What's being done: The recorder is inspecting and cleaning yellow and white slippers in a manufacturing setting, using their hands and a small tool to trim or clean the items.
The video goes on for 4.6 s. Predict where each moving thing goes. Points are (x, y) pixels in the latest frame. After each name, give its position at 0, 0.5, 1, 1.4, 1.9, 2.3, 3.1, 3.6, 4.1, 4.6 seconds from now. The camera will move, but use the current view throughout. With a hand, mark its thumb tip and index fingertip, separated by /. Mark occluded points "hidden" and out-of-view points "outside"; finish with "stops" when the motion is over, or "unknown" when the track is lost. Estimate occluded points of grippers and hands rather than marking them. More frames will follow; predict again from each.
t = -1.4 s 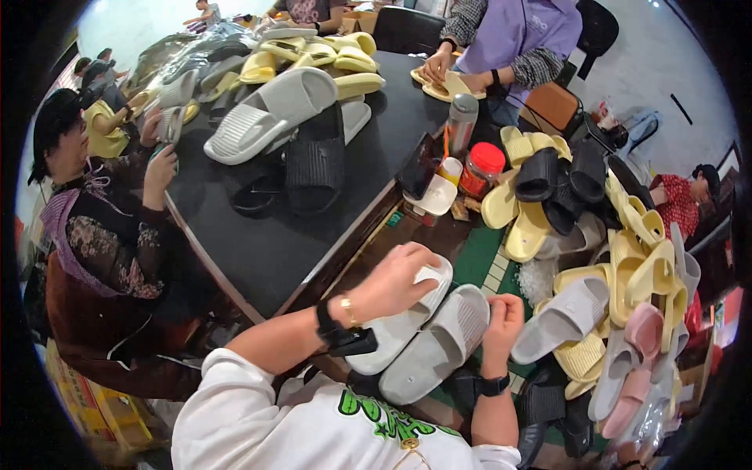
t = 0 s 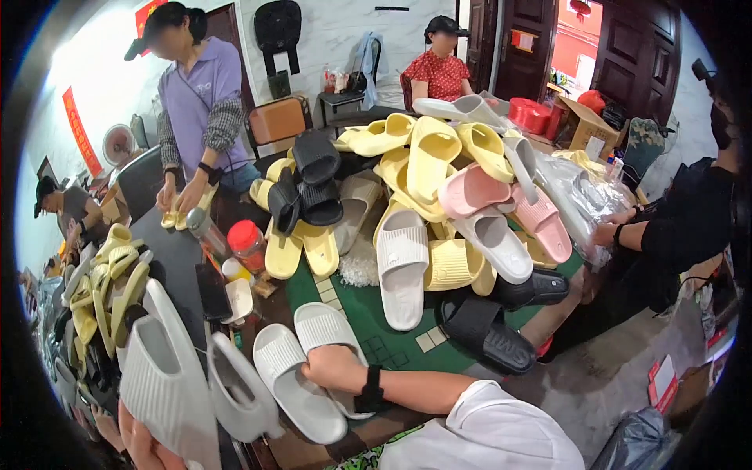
light gray ribbed slipper: (296, 383) (422, 137) (432, 125) stops
light gray ribbed slipper: (333, 350) (478, 100) (500, 141) stops
off-white ribbed slipper: (167, 376) (214, 378) (342, 331) (357, 337) (365, 335) (369, 340) (350, 354) (330, 355) stops
off-white ribbed slipper: (240, 388) (266, 349) (304, 335) (301, 343) (307, 349) (319, 365) (302, 380) stops
thin plastic tag fastener: hidden hidden hidden hidden hidden hidden hidden hidden (252, 362) (349, 438)
left hand: (145, 427)/(135, 406) (174, 426)/(162, 383) (305, 368)/(297, 345) (307, 376)/(282, 353) (320, 361)/(306, 369) (310, 355)/(302, 353) (293, 380)/(278, 363) (363, 392)/(367, 391) (279, 374)/(288, 375) (323, 407)/(326, 417)
right hand: (305, 366)/(319, 366) (446, 123)/(461, 128) (375, 303)/(387, 296) (368, 350)/(379, 314) (385, 327)/(385, 305) (386, 329)/(383, 308) (362, 342)/(363, 320) (324, 374)/(313, 362) (358, 395)/(357, 394) (363, 431)/(368, 426)

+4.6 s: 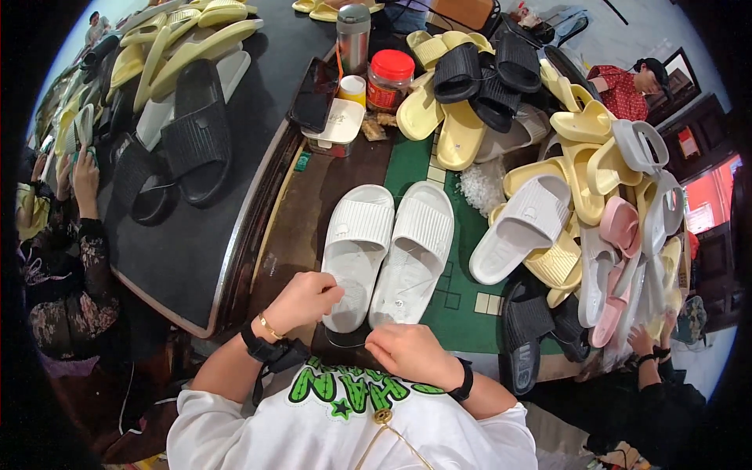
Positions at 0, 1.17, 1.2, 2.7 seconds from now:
thin plastic tag fastener: (345, 342) (362, 234) (365, 234) (380, 222)
left hand: (342, 292)/(335, 303) (343, 218)/(338, 209) (343, 217)/(338, 208) (365, 192)/(361, 185)
right hand: (369, 348)/(375, 345) (394, 266)/(398, 265) (395, 265)/(398, 264) (399, 269)/(404, 249)

